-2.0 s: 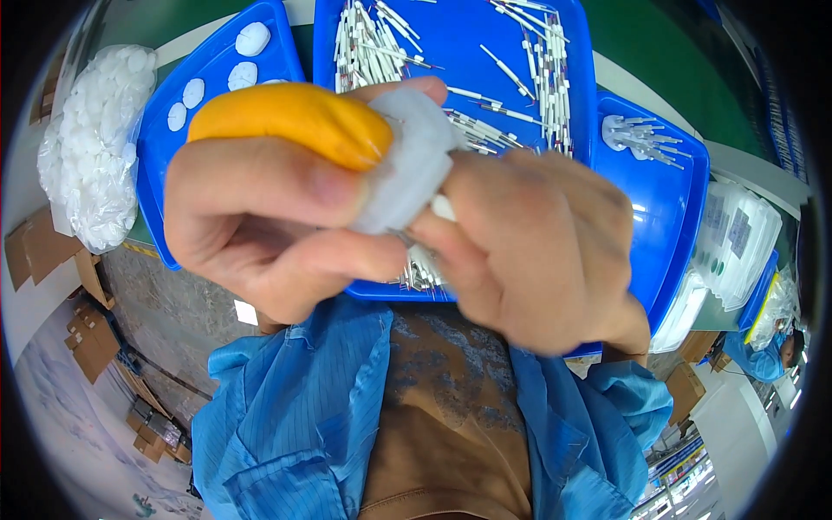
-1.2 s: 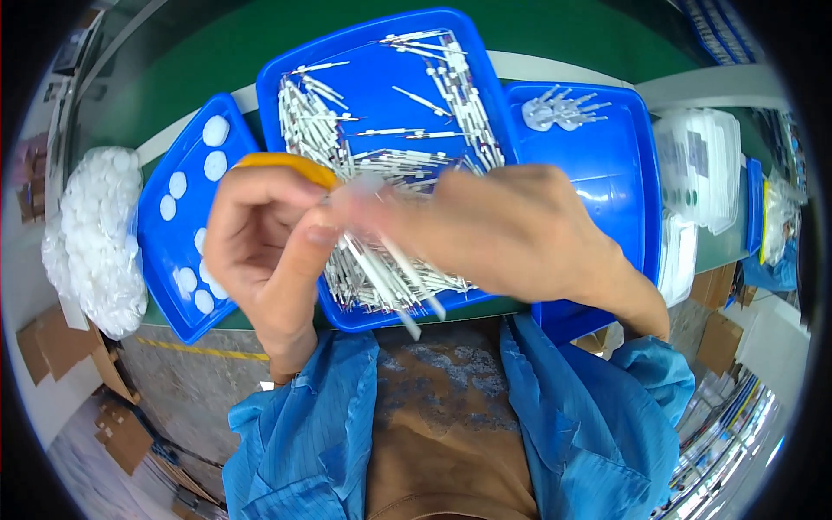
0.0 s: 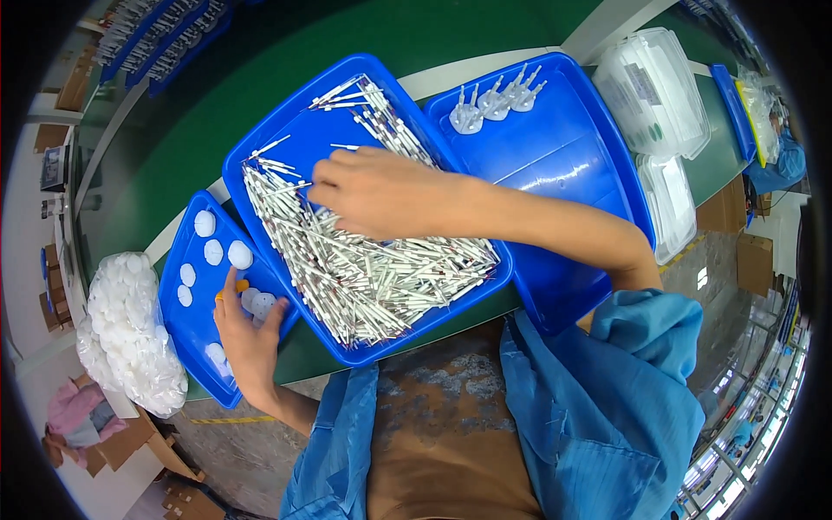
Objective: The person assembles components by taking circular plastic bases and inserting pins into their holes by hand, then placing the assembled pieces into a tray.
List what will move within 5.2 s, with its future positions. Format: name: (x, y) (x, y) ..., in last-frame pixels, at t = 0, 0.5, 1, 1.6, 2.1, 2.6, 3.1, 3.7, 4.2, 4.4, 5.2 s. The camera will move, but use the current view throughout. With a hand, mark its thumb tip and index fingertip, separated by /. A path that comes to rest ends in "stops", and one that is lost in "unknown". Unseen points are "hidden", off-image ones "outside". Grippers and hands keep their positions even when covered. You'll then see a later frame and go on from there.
round white plastic base: (263, 305) (236, 276) (283, 212) (290, 222) (269, 224) (276, 232) (288, 258) (296, 253) (257, 241) (244, 236) (259, 241)
white pin with metal tip: hidden hidden (311, 218) (318, 234) (303, 223) (300, 222) (315, 261) (298, 272) (284, 281) (272, 275) (286, 265)
white pin with metal tip: hidden hidden hidden hidden hidden hidden hidden hidden (347, 168) (311, 224) (310, 244)
left hand: (275, 305)/(237, 274) (209, 275)/(234, 266) (285, 224)/(273, 199) (298, 237)/(275, 213) (258, 244)/(253, 221) (287, 246)/(256, 230) (320, 302)/(269, 277) (332, 282)/(283, 275) (255, 259)/(241, 234) (229, 261)/(228, 236) (267, 261)/(243, 242)
right hand: (338, 210)/(328, 194) (333, 227)/(313, 216) (325, 217)/(303, 212) (330, 242)/(314, 232) (314, 241)/(308, 234) (304, 238)/(306, 238) (296, 289)/(286, 260) (315, 273)/(314, 273) (361, 177)/(341, 163) (320, 229)/(305, 219) (294, 252)/(298, 252)

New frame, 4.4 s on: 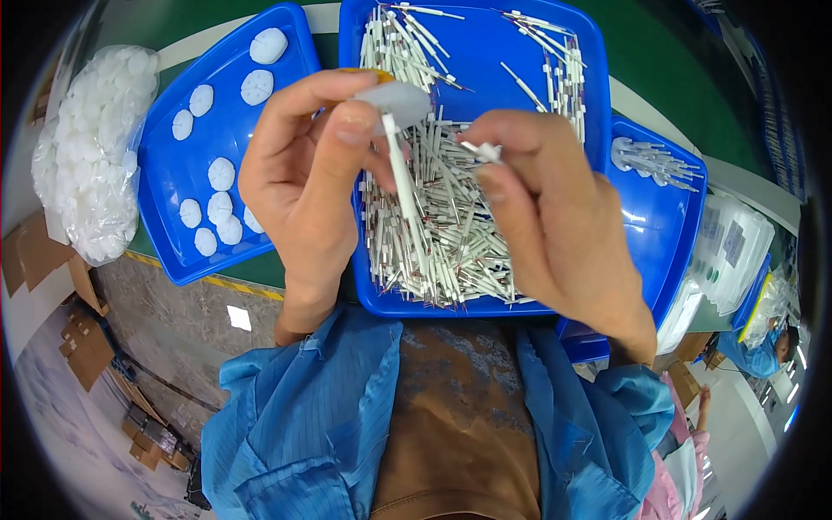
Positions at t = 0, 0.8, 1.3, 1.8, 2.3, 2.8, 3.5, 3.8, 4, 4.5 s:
round white plastic base: (393, 103) (426, 130) (423, 110) (388, 99) (378, 93) (426, 112) (421, 102) (412, 99) (416, 101) (409, 101)
white pin with metal tip: (403, 185) (448, 192) (448, 189) (412, 182) (394, 177) (426, 190) (424, 177) (416, 178) (416, 178) (409, 179)
white pin with metal tip: (487, 153) (496, 189) hidden hidden hidden hidden hidden hidden hidden hidden
white pin with metal tip: hidden hidden hidden hidden (476, 108) (503, 177) (556, 78) hidden hidden hidden
left hand: (345, 122)/(357, 82) (410, 161)/(401, 113) (402, 134)/(400, 102) (346, 134)/(342, 99) (322, 124)/(344, 86) (385, 132)/(376, 93) (386, 118)/(390, 89) (362, 116)/(375, 89) (366, 116)/(378, 90) (373, 120)/(363, 83)
right hand: (492, 167)/(487, 144) (461, 179)/(471, 185) (501, 142)/(499, 120) (499, 181)/(498, 158) (490, 134)/(474, 115) (461, 165)/(464, 164) (542, 100)/(555, 67) (466, 171)/(474, 160) (487, 187)/(497, 176) (533, 133)/(528, 112)

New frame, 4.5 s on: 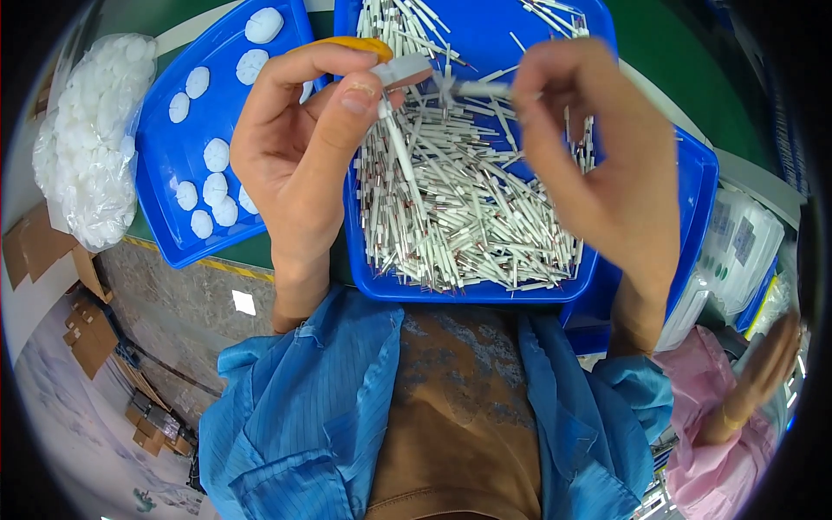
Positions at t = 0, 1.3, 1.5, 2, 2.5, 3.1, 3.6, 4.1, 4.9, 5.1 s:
round white plastic base: (400, 71) (402, 68) (403, 77) (406, 71) (416, 87) (408, 75) (410, 103) (427, 144) (437, 131) (393, 95)
white pin with metal tip: (400, 152) (401, 153) (400, 156) (418, 156) (445, 153) (426, 161) (438, 181) (431, 181) (420, 182) (416, 182)
white pin with metal tip: (481, 90) (475, 110) (487, 127) (494, 127) (503, 142) (497, 137) (486, 138) (453, 172) (449, 161) (447, 158)
left hand: (362, 91)/(353, 54) (347, 91)/(348, 53) (357, 87)/(354, 56) (361, 93)/(355, 57) (400, 113)/(371, 66) (358, 107)/(373, 57) (403, 141)/(366, 85) (398, 236)/(360, 118) (453, 187)/(436, 154) (379, 117)/(301, 19)
right hand: (535, 107)/(529, 84) (443, 128)/(434, 104) (451, 122)/(450, 108) (452, 120)/(445, 98) (455, 130)/(457, 123) (457, 135)/(463, 127) (450, 140)/(448, 130) (425, 182)/(435, 141) (496, 88)/(494, 84) (481, 68)/(487, 52)

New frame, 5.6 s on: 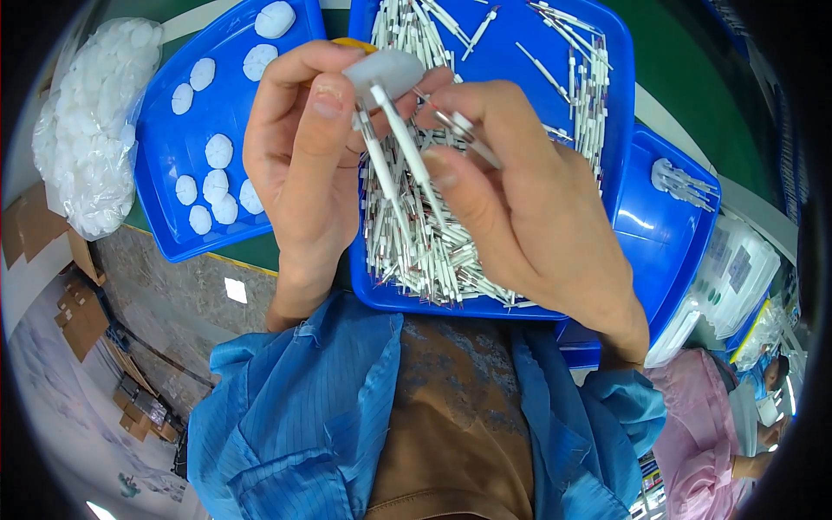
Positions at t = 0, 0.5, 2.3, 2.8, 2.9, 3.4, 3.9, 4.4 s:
round white plastic base: (385, 75) (396, 92) (430, 151) (449, 172) (446, 161) (386, 75) (403, 97) (420, 139)
white pin with metal tip: (382, 172) (407, 188) hidden hidden hidden (390, 173) (415, 193) hidden
white pin with metal tip: (407, 147) (431, 165) hidden hidden hidden (420, 151) (445, 173) hidden
white pin with metal tip: (476, 142) (476, 143) (483, 166) (450, 165) (443, 165) (410, 165) (434, 177) hidden
white pin with metal tip: hidden hidden hidden hidden hidden (470, 110) (495, 133) (471, 156)
left hand: (313, 92)/(346, 49) (337, 121)/(361, 66) (450, 232)/(393, 132) (448, 227)/(437, 196) (438, 219)/(407, 153) (332, 101)/(351, 61) (350, 132)/(370, 66) (425, 227)/(384, 110)
right hand: (440, 161)/(434, 113) (447, 145)/(444, 141) (458, 190)/(456, 153) (467, 132)/(478, 150) (472, 91)/(488, 102) (469, 129)/(450, 119) (471, 139)/(459, 114) (467, 169)/(456, 152)

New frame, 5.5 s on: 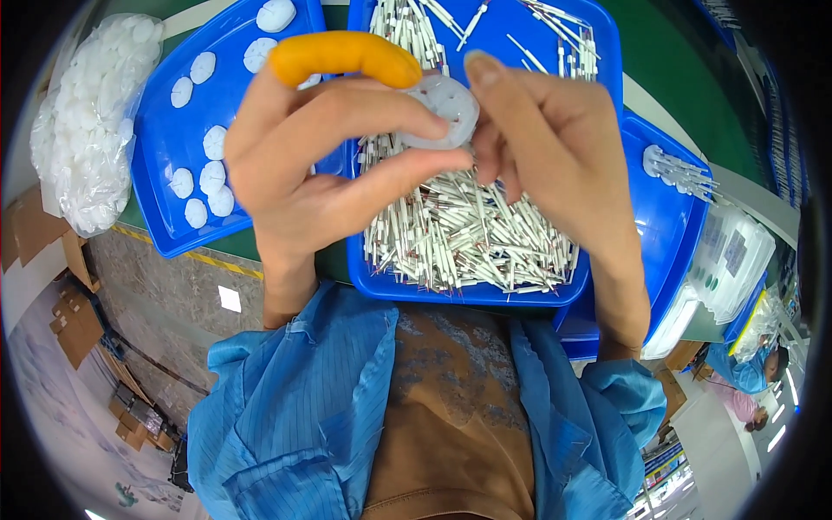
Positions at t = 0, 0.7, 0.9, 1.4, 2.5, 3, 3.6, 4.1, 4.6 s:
round white plastic base: (438, 113) (399, 61) (403, 64) (380, 54) (384, 63) (395, 61) (422, 96) (415, 139) (431, 146)
white pin with metal tip: hidden (390, 149) (393, 150) (373, 148) (373, 159) (392, 156) hidden hidden hidden
white pin with metal tip: hidden (425, 130) (424, 133) (400, 126) (400, 140) (421, 134) hidden hidden hidden
white pin with metal tip: hidden hidden (480, 94) (502, 74) (479, 98) (458, 99) (471, 115) (440, 167) hidden
left hand: (443, 163)/(413, 110) (339, 76)/(371, 42) (344, 82)/(375, 53) (317, 72)/(349, 43) (310, 75)/(345, 48) (326, 73)/(362, 50) (414, 141)/(392, 77) (376, 208)/(346, 124) (441, 216)/(409, 153)
right hand: (469, 89)/(465, 132) (492, 92)/(492, 69) (492, 103)/(487, 83) (505, 96)/(474, 79) (483, 142)/(495, 104) (463, 138)/(450, 111) (466, 139)/(467, 133) (435, 178)/(452, 150) (470, 202)/(454, 186)

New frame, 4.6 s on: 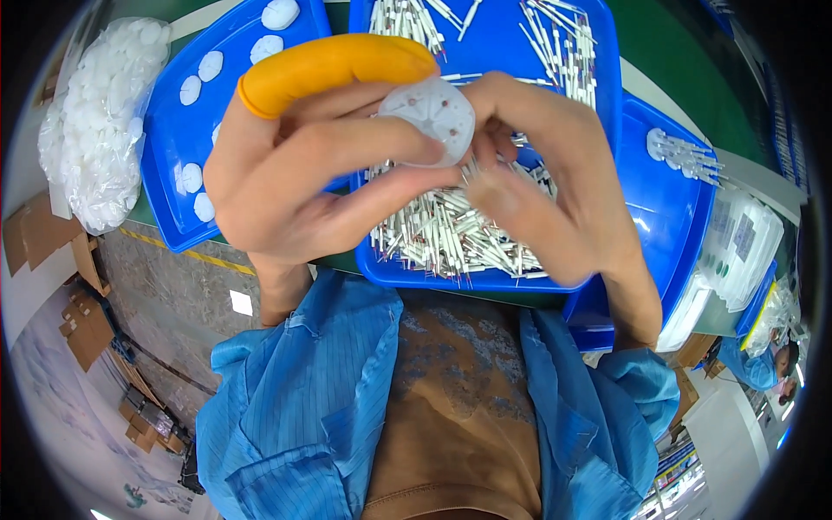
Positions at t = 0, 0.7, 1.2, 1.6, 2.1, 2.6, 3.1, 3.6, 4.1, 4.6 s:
round white plastic base: (428, 123) (493, 43) (490, 48) (490, 48) (484, 37) (476, 48) (484, 45) (502, 38) (638, 138) hidden
left hand: (441, 194)/(406, 128) (473, 44)/(485, 17) (464, 44)/(474, 30) (468, 53)/(479, 32) (472, 62)/(468, 14) (473, 66)/(466, 26) (477, 74)/(470, 14) (367, 143)/(376, 97) (347, 114)/(343, 93) (305, 167)/(281, 141)
right hand: (468, 176)/(452, 162) (512, 50)/(513, 27) (517, 52)/(514, 37) (521, 47)/(519, 29) (518, 40)/(509, 29) (510, 55)/(507, 43) (526, 54)/(517, 26) (499, 21)/(494, 13) (652, 133)/(646, 131) (561, 119)/(572, 97)

